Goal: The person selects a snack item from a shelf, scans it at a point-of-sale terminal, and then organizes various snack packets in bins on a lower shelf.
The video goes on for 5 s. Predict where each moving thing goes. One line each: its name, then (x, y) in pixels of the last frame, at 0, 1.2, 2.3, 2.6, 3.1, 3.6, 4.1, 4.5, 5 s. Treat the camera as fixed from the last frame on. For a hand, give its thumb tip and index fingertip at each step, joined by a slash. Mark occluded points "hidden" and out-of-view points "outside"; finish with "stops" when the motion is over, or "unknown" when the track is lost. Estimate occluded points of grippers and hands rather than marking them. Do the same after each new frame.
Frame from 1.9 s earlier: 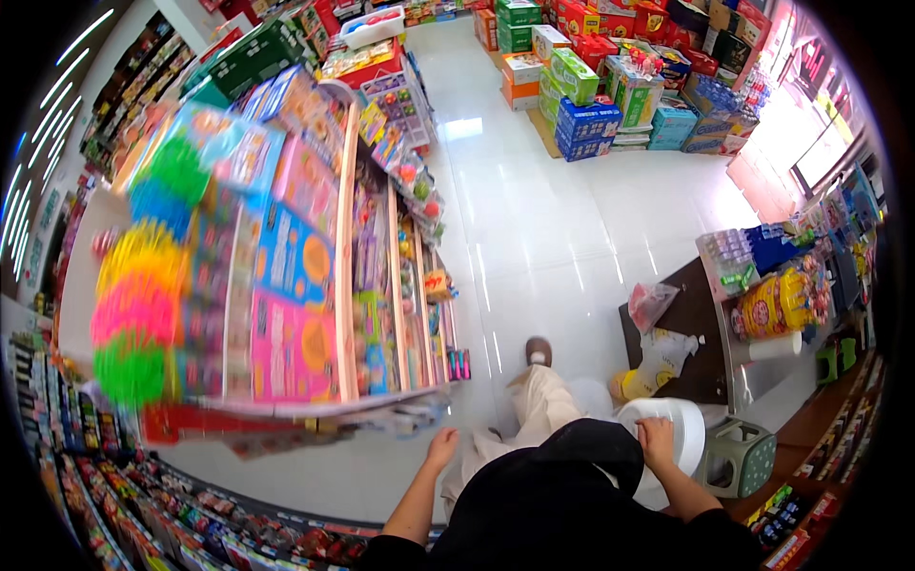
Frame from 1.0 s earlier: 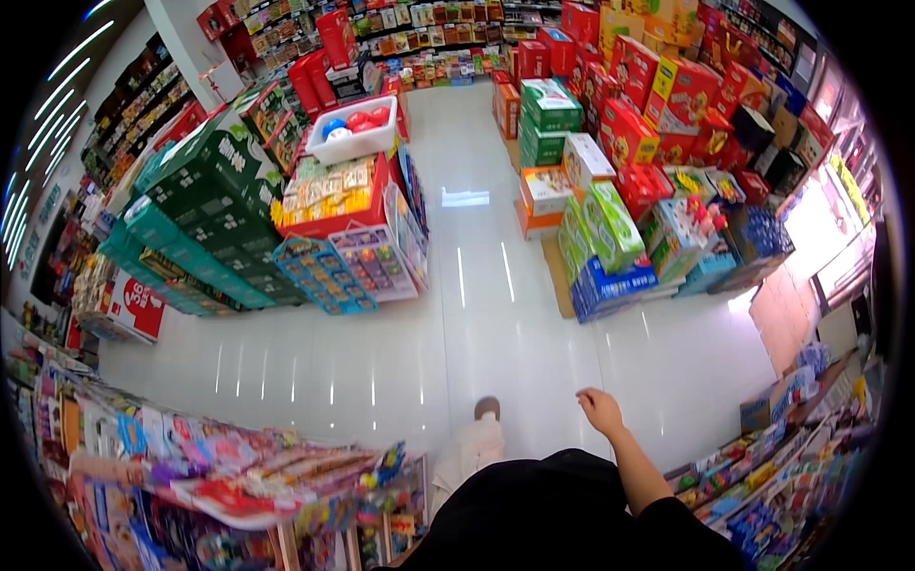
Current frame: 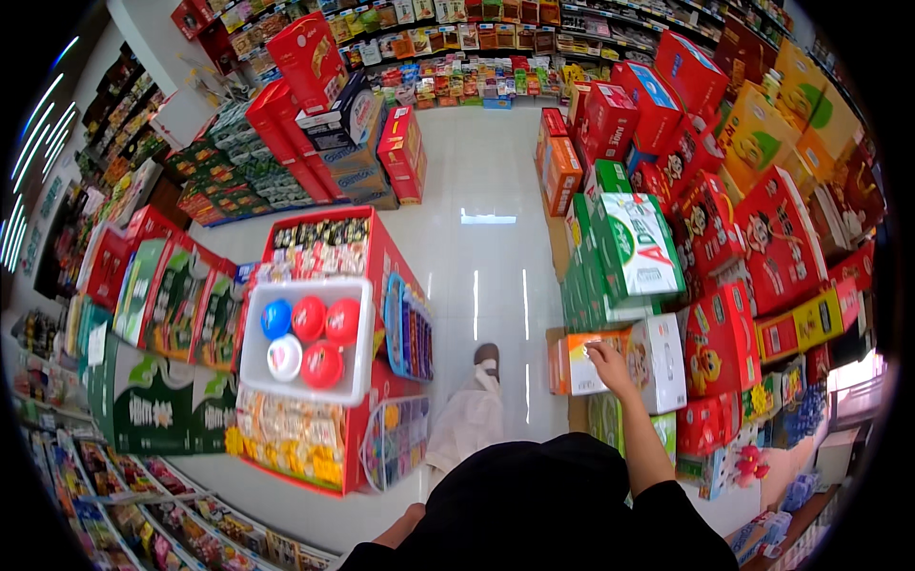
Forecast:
left hand: (432, 505)/(429, 507) (419, 239)/(418, 247) (408, 121)/(410, 128) (375, 93)/(377, 96) (369, 96)/(372, 99) (346, 97)/(347, 101) (337, 107)/(339, 110) (372, 100)/(369, 108) (381, 100)/(367, 113)
right hand: (592, 350)/(589, 346) (476, 90)/(477, 96) (436, 31)/(436, 34) (422, 28)/(423, 32) (402, 34)/(403, 36) (383, 34)/(384, 37) (377, 42)/(379, 45) (387, 52)/(388, 55) (396, 77)/(397, 78)

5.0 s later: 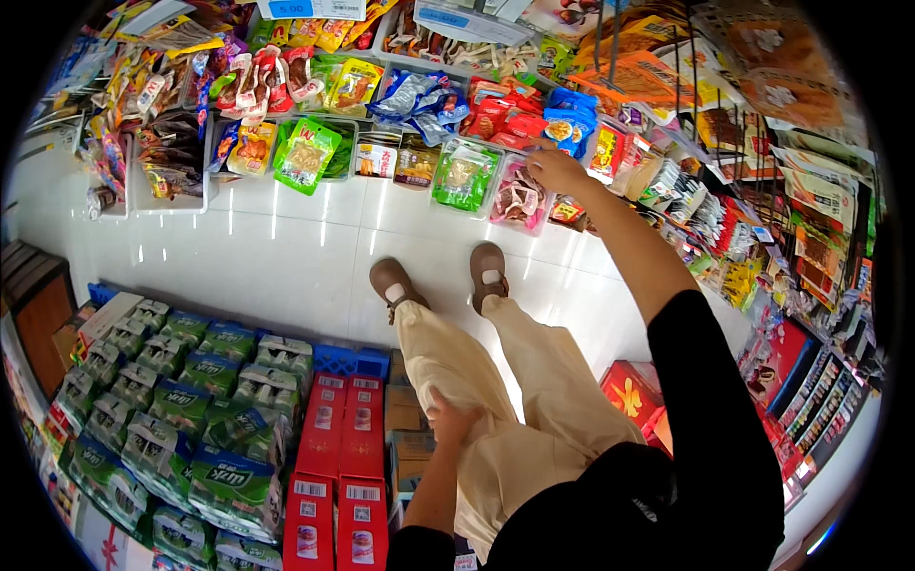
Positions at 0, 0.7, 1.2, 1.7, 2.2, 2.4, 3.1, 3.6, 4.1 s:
red snack packet: (523, 130) (535, 193) (605, 506) (674, 542) (681, 554) (704, 542) (701, 519) (698, 516) (658, 541)
left hand: (483, 412)/(429, 389) (467, 405)/(426, 385) (589, 498)/(596, 473) (675, 544)/(666, 527) (650, 570)/(649, 547) (661, 564)/(663, 546) (685, 533)/(682, 524) (695, 519)/(690, 511) (658, 542)/(657, 534)
right hand: (532, 169)/(530, 167) (535, 193)/(526, 187) (674, 438)/(645, 456) (732, 507)/(713, 492) (727, 534)/(715, 521) (740, 530)/(732, 516) (712, 511)/(709, 505) (698, 517)/(697, 511) (653, 545)/(651, 540)

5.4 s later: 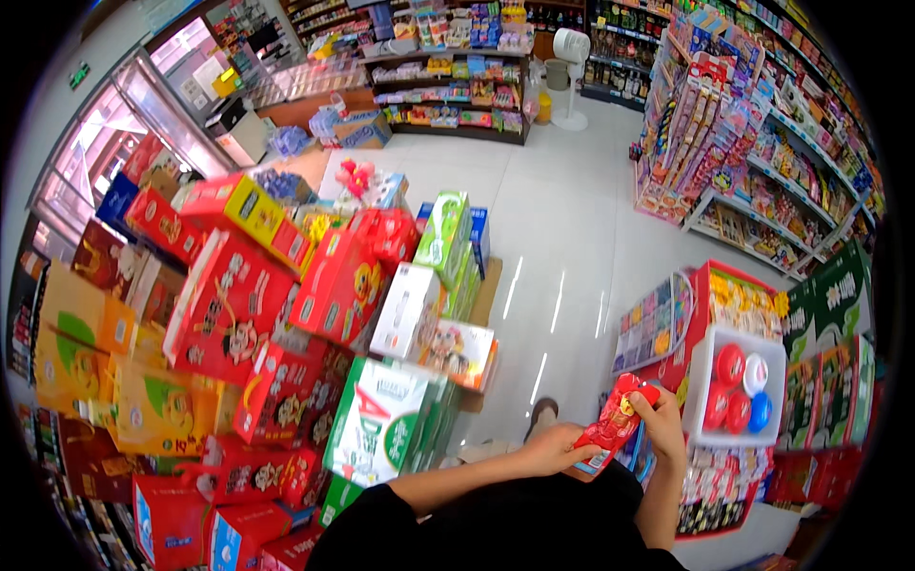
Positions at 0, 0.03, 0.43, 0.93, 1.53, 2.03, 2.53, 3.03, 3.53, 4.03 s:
red snack packet: (612, 425) (618, 408) (597, 222) (577, 103) (457, 59) (393, 49) (340, 54) (293, 72) (280, 68) (285, 61)
left hand: (596, 454)/(594, 448) (603, 434)/(600, 429) (595, 242)/(594, 244) (573, 108)/(570, 114) (464, 63)/(463, 65) (396, 48)/(394, 52) (340, 54)/(342, 59) (291, 71)/(295, 74) (278, 68)/(282, 70) (284, 61)/(285, 62)
right hand: (632, 393)/(626, 397) (637, 372)/(631, 377) (602, 194)/(602, 204) (582, 92)/(578, 99) (452, 49)/(452, 56) (390, 43)/(389, 49) (339, 47)/(341, 52) (321, 38)/(321, 43) (324, 37)/(323, 37) (334, 44)/(330, 45)

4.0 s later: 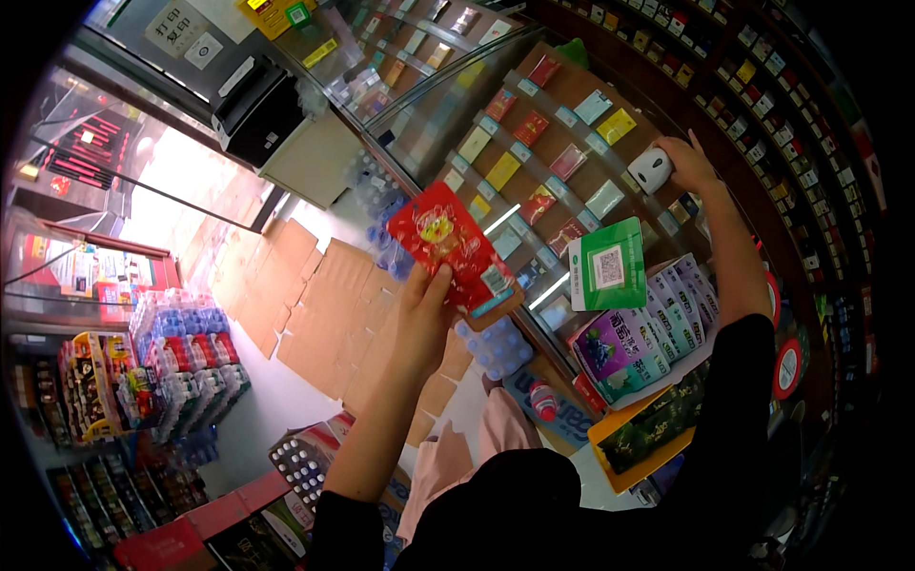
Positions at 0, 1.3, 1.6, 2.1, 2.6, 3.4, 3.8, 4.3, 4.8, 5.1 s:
red snack packet: (455, 254) (500, 154) (506, 149) (508, 186) (432, 366) outside outside outside outside hidden
white handheld barcode scanner: (650, 168) (635, 215) (620, 218) (645, 166) (654, 190) hidden hidden hidden hidden hidden
left hand: (445, 267)/(450, 247) (487, 157)/(494, 140) (497, 151)/(504, 135) (493, 192)/(500, 172) (412, 375)/(426, 349) outside outside outside outside outside
right hand: (675, 170)/(659, 152) (658, 230)/(648, 203) (653, 235)/(640, 203) (662, 185)/(652, 157) (674, 213)/(669, 184) outside outside outside unknown

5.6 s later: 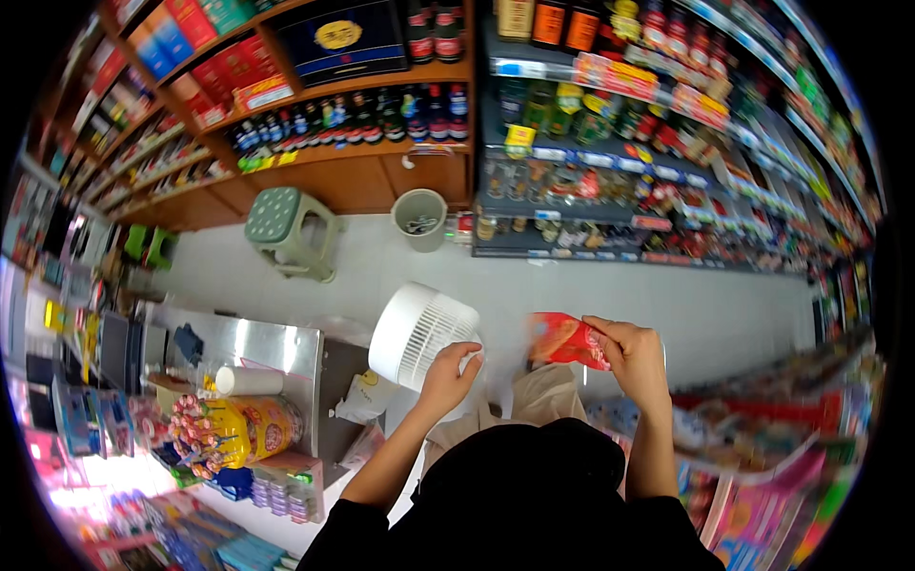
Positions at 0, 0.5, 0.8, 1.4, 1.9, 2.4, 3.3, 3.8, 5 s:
red snack packet: (568, 340) (435, 172) (358, 52) (207, 207) (143, 253) (137, 291) (145, 279) (136, 283) (96, 161)
left hand: (475, 359)/(469, 346) (440, 332)/(386, 340) (437, 338)/(382, 350) (362, 310)/(336, 334) (214, 284)/(208, 292) (129, 306)/(142, 301) (140, 293)/(146, 297) (131, 296)/(135, 303) (95, 160)/(96, 171)
right hand: (607, 330)/(602, 330) (448, 151)/(436, 154) (346, 97)/(327, 98) (201, 193)/(197, 202) (141, 239)/(139, 249) (123, 293)/(126, 300) (68, 363)/(63, 366) (58, 365)/(54, 368) (40, 223)/(35, 225)

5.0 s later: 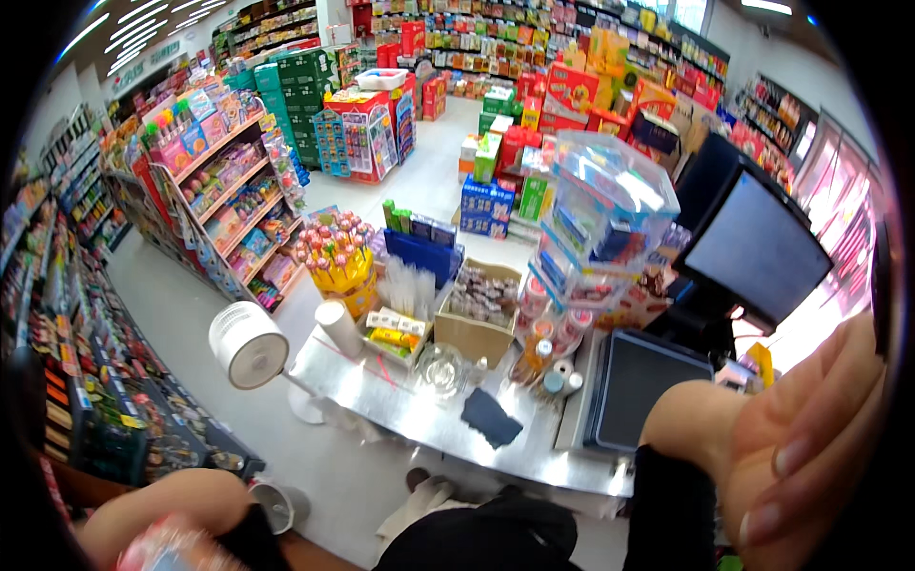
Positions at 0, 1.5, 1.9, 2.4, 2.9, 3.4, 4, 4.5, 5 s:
red snack packet: (169, 550) hidden hidden hidden hidden (180, 233) (264, 184) (349, 134) (395, 96)

